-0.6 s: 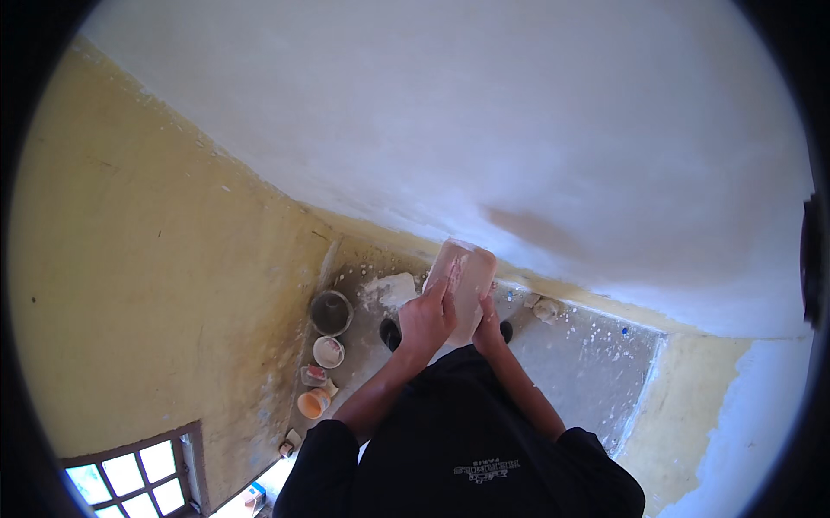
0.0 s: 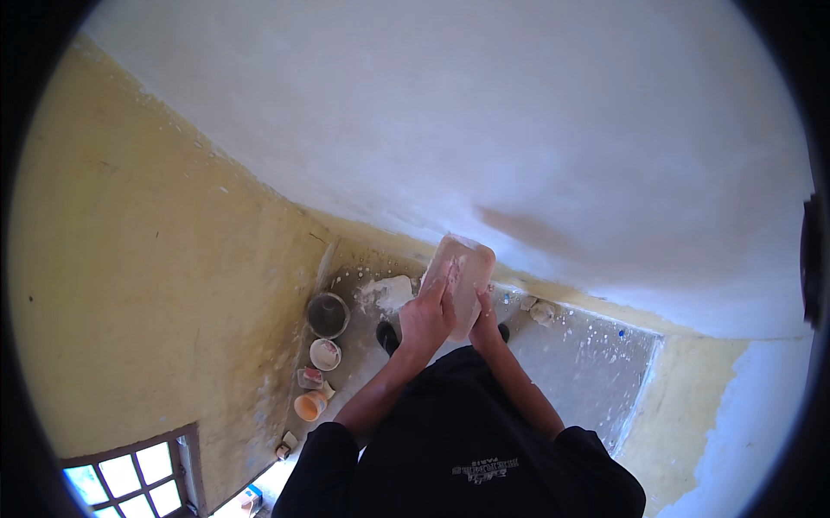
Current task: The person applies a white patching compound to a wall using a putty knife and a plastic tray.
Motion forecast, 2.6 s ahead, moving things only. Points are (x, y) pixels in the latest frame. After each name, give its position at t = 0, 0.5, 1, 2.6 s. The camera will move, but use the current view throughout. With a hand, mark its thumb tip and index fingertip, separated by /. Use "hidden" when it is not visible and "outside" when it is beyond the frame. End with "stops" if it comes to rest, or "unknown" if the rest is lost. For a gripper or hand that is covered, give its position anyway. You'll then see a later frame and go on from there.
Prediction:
red putty knife coated in white compound: (449, 275) (444, 276) (439, 277) (425, 284)
left hand: (450, 293)/(450, 284) (444, 293)/(443, 289) (437, 294)/(436, 289) (409, 291)/(410, 279)

